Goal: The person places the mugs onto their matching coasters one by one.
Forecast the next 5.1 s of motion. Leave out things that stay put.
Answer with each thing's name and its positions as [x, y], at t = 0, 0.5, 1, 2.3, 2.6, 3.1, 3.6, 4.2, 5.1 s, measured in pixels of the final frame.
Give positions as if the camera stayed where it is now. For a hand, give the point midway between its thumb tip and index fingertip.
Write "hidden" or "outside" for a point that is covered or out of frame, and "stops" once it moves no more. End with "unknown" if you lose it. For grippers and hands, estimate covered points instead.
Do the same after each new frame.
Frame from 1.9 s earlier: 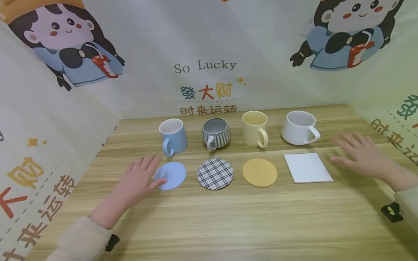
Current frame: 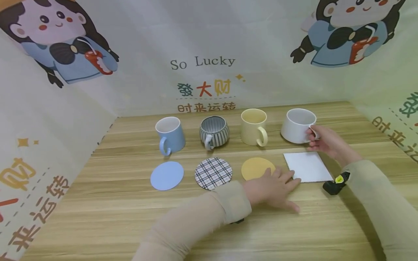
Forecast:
white mug: [298, 126] [298, 126] [300, 126] [309, 145] [310, 150] [312, 153] stops
right hand: [297, 131] [299, 130] [302, 131] [318, 149] [319, 154] [320, 157] [321, 161] [321, 162] [322, 153]

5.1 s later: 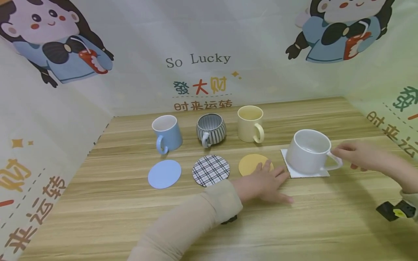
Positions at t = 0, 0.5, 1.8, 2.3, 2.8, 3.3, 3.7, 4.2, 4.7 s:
yellow mug: [250, 123] [250, 123] [250, 123] [250, 123] [249, 123] [249, 123] [251, 124] [251, 126] [253, 134]
left hand: [281, 183] [263, 181] unknown
right hand: [317, 149] [294, 126] [251, 127] [248, 130] [248, 131] [248, 131] [250, 131] [252, 134] [257, 141]

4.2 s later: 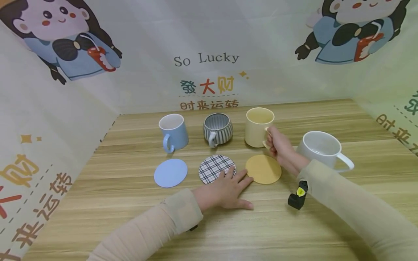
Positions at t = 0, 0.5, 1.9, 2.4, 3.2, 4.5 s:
yellow mug: [259, 127] [261, 135] [265, 151] [265, 154] stops
right hand: [260, 135] [265, 142] [275, 158] [275, 161] [276, 164] [267, 162]

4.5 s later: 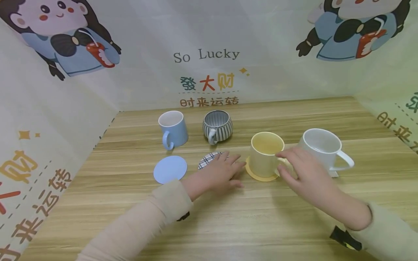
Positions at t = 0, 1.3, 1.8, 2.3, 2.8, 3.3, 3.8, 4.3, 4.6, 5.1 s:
gray striped mug: [217, 125] [217, 125] [217, 125] [218, 125] [217, 126] [216, 122] [216, 126] [217, 133] [213, 137] [212, 145]
left hand: [238, 169] [207, 133] [210, 136] [211, 135] [208, 132] [205, 131] [202, 135] [200, 143] [196, 146] [194, 154]
right hand: [267, 160] [218, 189] stops

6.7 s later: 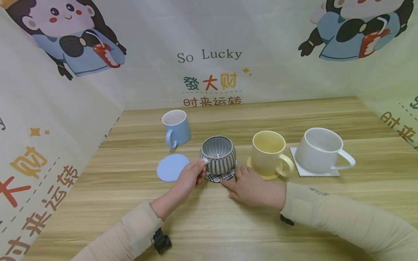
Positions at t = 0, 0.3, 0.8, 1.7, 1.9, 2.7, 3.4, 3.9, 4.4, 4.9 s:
left hand: [199, 163] [200, 164] [201, 166] [204, 169] [194, 163] [162, 137] [168, 135] [170, 136] [170, 134] [168, 134]
right hand: [220, 183] [220, 183] [220, 183] [220, 184] [221, 185] [177, 206] [165, 187] [165, 187] unknown

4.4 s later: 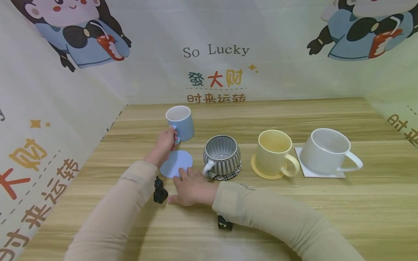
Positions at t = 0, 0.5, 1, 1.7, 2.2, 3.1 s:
light blue mug: [180, 123] [180, 123] [177, 122] [175, 131] [173, 136] [171, 144]
left hand: [173, 131] [171, 130] [167, 129] [161, 138] [158, 143] [155, 152]

